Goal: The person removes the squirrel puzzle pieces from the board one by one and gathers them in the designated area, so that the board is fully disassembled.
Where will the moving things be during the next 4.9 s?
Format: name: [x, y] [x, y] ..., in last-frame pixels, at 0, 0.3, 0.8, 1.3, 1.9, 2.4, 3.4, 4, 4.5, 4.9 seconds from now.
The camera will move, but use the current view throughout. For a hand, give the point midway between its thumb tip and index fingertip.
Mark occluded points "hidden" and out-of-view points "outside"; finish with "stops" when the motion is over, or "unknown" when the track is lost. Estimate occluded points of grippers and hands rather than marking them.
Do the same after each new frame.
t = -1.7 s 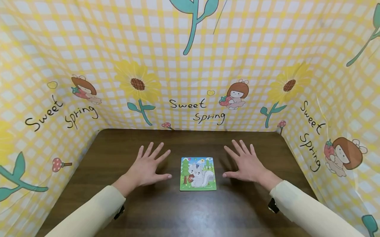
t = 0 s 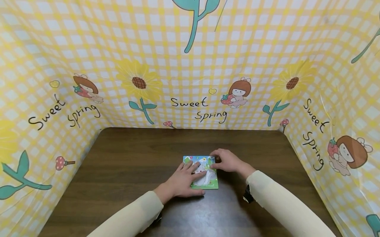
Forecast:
green and blue corner puzzle piece with sun: [210, 161] [210, 161] [210, 161] [209, 161] [208, 161] [208, 161] [237, 160] [255, 162] stops
right hand: [204, 160] [203, 161] [202, 161] [202, 162] [202, 162] [204, 158] [233, 155] [249, 158] stops

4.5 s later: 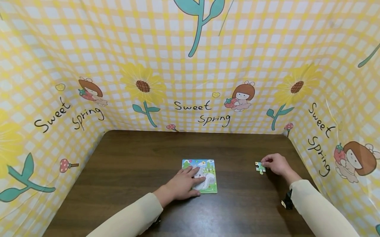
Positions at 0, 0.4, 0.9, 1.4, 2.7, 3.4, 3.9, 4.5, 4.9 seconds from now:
right hand: [254, 163] [253, 163] [239, 154] [206, 158] [197, 163] [197, 165] [195, 164] [194, 162] [200, 160]

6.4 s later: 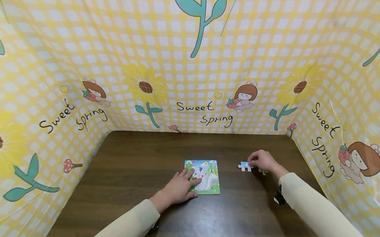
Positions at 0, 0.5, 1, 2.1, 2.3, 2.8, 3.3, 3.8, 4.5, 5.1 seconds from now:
corner puzzle piece with green treetop: [190, 165] [190, 165] [190, 165] [190, 165] [190, 165] [190, 165] [190, 166] [190, 165] [191, 165] [198, 161]
right hand: [241, 162] [240, 163] [240, 163] [197, 163] [191, 165] [187, 166] [187, 161] [187, 163] [187, 163] [194, 158]

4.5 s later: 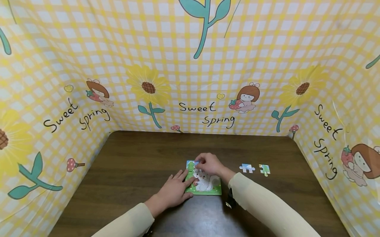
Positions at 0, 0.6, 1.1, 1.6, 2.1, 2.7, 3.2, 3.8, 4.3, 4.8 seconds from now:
corner puzzle piece with green treetop: [193, 165] [200, 161] [223, 160] [231, 165] stops
right hand: [189, 163] [196, 158] [218, 156] [227, 161] [226, 162] [225, 162] [212, 169] [206, 173] stops

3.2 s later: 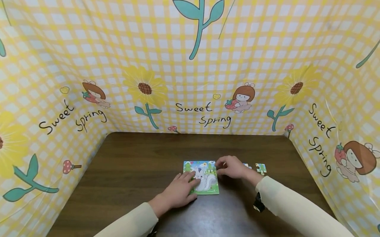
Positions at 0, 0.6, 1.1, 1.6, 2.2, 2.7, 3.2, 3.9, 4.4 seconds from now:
puzzle piece with white squirrel tail: [211, 178] [211, 178] [211, 177] [210, 177] [211, 177] [213, 176] [236, 180] [265, 185] [265, 185]
left hand: [193, 186] [200, 191] unknown
right hand: [209, 168] [203, 173] [201, 173] [201, 174] [201, 173] [205, 169] [229, 175] [256, 181] [255, 180]

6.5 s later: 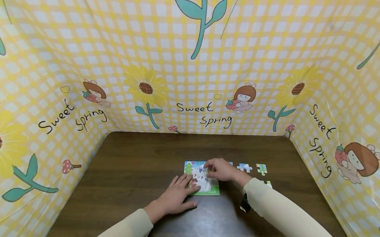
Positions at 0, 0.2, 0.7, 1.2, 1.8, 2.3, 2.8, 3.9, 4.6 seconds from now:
white puzzle piece with squirrel face: [201, 177] [201, 177] [201, 177] [200, 176] [201, 176] [212, 176] [240, 181] [249, 186] [249, 187]
right hand: [199, 171] [197, 172] [195, 173] [195, 173] [194, 170] [205, 167] [233, 172] [239, 178] [237, 175]

